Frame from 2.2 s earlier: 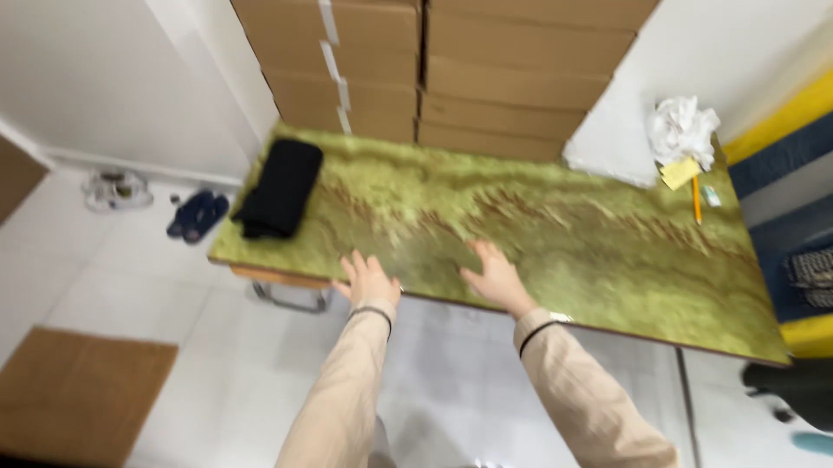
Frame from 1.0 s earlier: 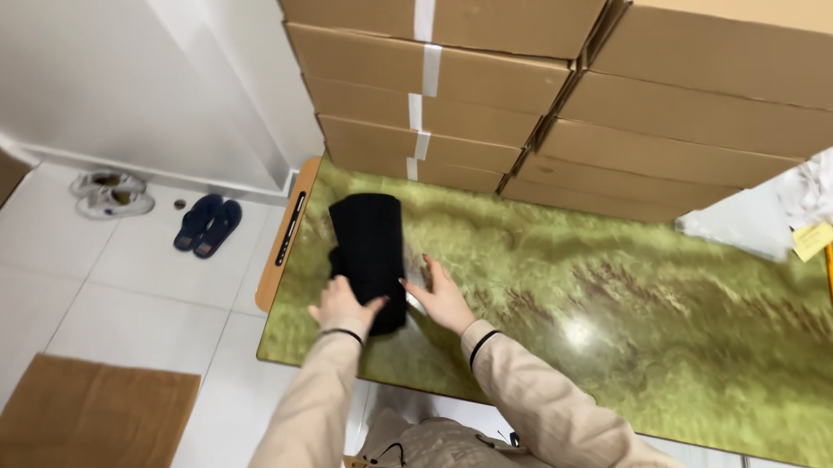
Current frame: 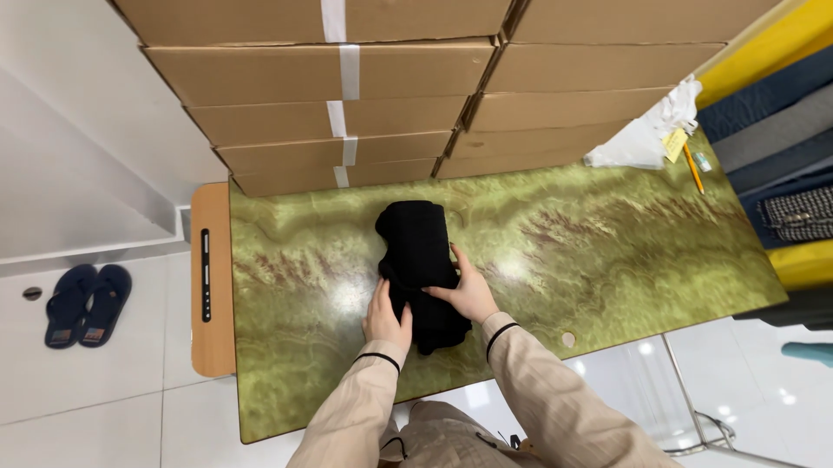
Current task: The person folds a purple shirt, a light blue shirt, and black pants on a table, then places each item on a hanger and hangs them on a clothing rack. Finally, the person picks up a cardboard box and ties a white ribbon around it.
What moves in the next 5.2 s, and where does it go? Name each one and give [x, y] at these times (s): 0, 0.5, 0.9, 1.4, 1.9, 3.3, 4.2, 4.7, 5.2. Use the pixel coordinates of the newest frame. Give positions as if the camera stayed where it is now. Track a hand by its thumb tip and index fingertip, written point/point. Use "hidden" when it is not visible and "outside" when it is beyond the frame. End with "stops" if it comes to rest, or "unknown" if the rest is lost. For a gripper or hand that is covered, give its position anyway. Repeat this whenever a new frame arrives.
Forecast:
black pants: [420, 270] [425, 266] [436, 258] [462, 262] [482, 265] [500, 253] [513, 231] [476, 252] [492, 255]
left hand: [406, 307]/[388, 282] [420, 285]/[408, 267] [500, 298]/[506, 285] [447, 311]/[432, 274] [399, 323]/[399, 296] [404, 269]/[396, 278] [505, 280]/[472, 238] [328, 316]/[296, 301] [392, 312]/[376, 267]
right hand: [425, 290]/[452, 244] [443, 289]/[454, 256] [451, 265]/[474, 228] [467, 273]/[468, 269] [572, 234]/[573, 235] [465, 286]/[466, 251] [515, 244]/[533, 216] [508, 255]/[522, 225] [549, 258]/[564, 231]

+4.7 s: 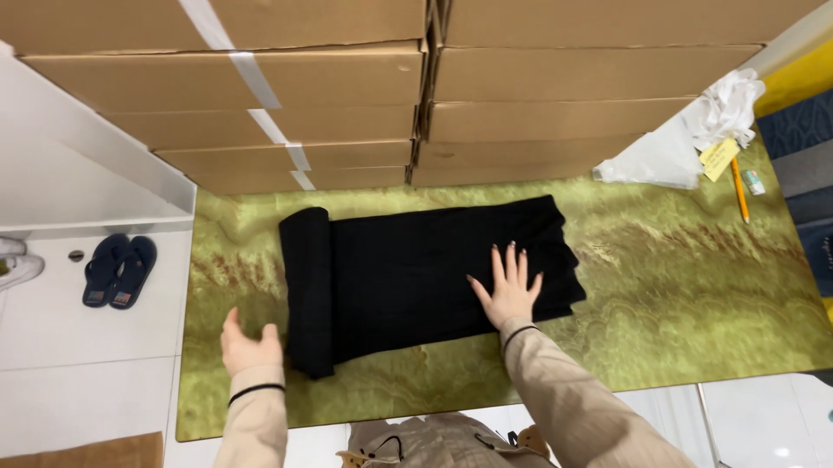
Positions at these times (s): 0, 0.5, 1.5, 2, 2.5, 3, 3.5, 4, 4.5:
black pants: [427, 277] [440, 283] [472, 286] [501, 284] [476, 287] [465, 277] [425, 285] [417, 281] [422, 287]
left hand: [268, 327]/[235, 309] [329, 332]/[315, 283] [253, 336]/[240, 323] [329, 333]/[291, 297] [237, 333]/[208, 337] [271, 323]/[266, 326] [240, 320]/[259, 327] [266, 370]/[279, 378] [262, 376]/[279, 377]
right hand: [471, 281]/[493, 248] [522, 287]/[545, 258] [504, 287]/[524, 253] [437, 279]/[450, 245] [408, 261]/[417, 230] [310, 255]/[316, 246] [268, 376]/[288, 375] [218, 295]/[213, 264] [267, 299]/[268, 295]

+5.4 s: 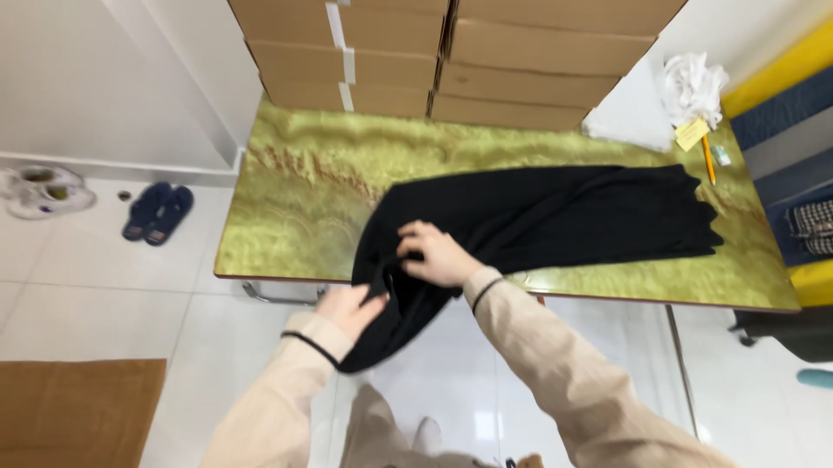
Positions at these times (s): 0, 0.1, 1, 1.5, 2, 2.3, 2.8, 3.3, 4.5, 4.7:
black pants: [514, 227] [524, 250] [498, 415] outside outside outside outside outside outside outside
left hand: [382, 300]/[373, 304] [394, 332]/[384, 343] outside outside outside outside outside outside outside outside
right hand: [405, 267]/[403, 258] [414, 301]/[416, 291] [521, 459]/[518, 452] outside outside outside outside outside outside outside

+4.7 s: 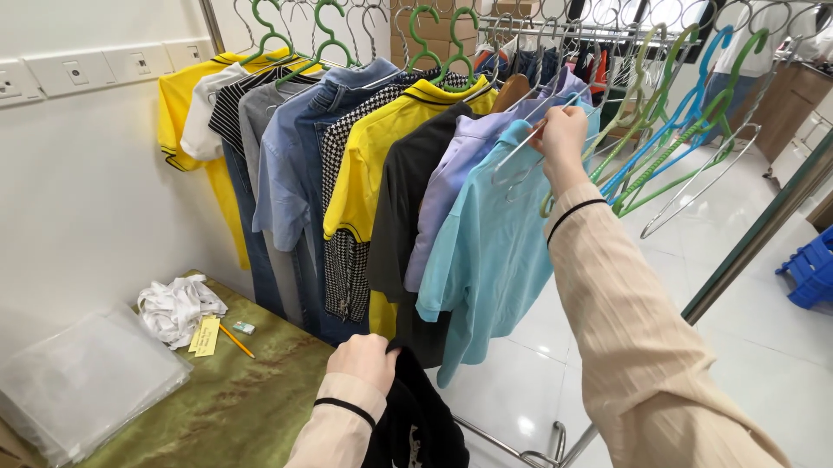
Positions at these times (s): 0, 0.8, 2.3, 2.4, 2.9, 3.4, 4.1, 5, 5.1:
black pants: [416, 416] outside outside outside outside outside outside outside outside
silver wire hanger: [540, 133] [451, 314] outside outside outside outside outside outside outside
left hand: [398, 350]/[381, 361] [324, 382]/[316, 390] outside outside outside outside outside outside outside
right hand: [551, 119]/[555, 117] [429, 347]/[430, 327] [314, 463]/[304, 460] [310, 461]/[299, 462] outside outside outside outside outside

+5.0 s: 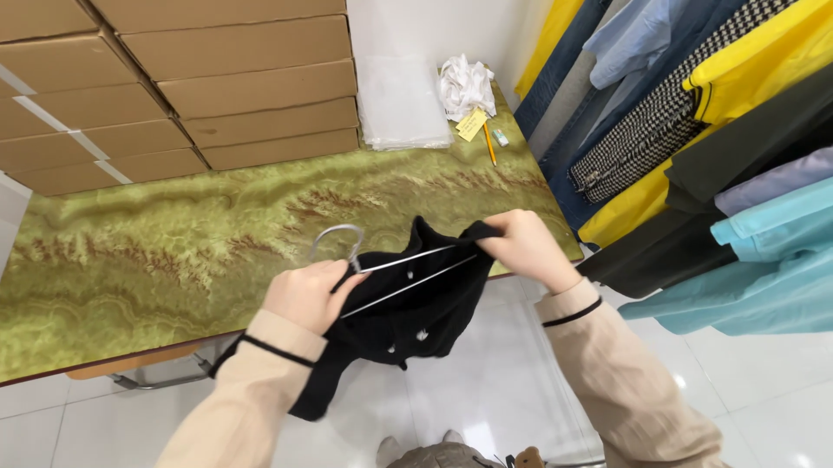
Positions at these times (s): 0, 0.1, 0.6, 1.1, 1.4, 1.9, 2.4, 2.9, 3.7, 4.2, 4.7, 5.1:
black pants: [404, 312] [405, 312] [412, 305] [457, 331] [500, 335] [559, 308] [581, 316] [612, 317] [742, 265] outside outside [785, 309]
silver wire hanger: [371, 279] [377, 276] [397, 278] [468, 266] [550, 256] [635, 281] [649, 292] outside outside outside outside hidden
left hand: [363, 278]/[342, 283] [376, 276]/[354, 286] [388, 266]/[361, 280] [416, 252]/[407, 250] [486, 245]/[467, 201] [651, 349]/[618, 323] [605, 326]/[596, 337] [762, 289]/[740, 306] outside outside outside outside
right hand: [476, 241]/[475, 242] [467, 251]/[477, 250] [487, 283]/[482, 267] [535, 301]/[539, 310] [604, 323]/[602, 334] [610, 361]/[637, 334] [553, 399]/[593, 396] outside outside outside outside outside

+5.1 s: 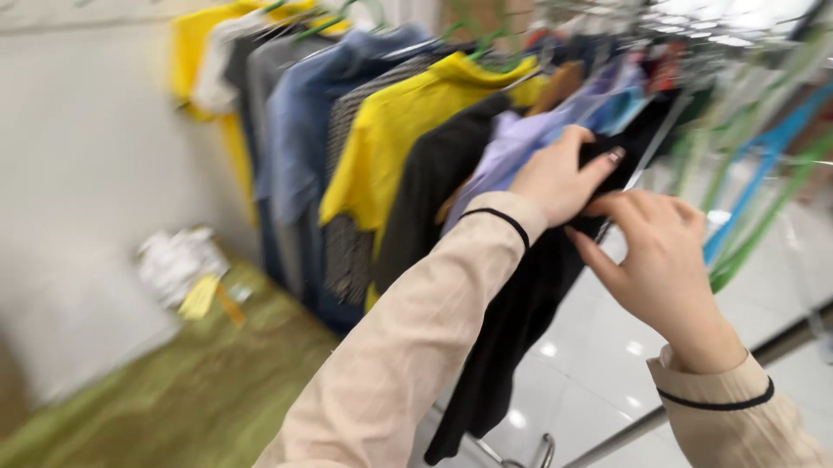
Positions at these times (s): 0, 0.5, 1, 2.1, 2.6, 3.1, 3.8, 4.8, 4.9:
left hand: [615, 156]/[592, 144] [346, 413]/[331, 400] outside unknown
right hand: [577, 235]/[588, 215] [388, 408]/[383, 354] outside unknown

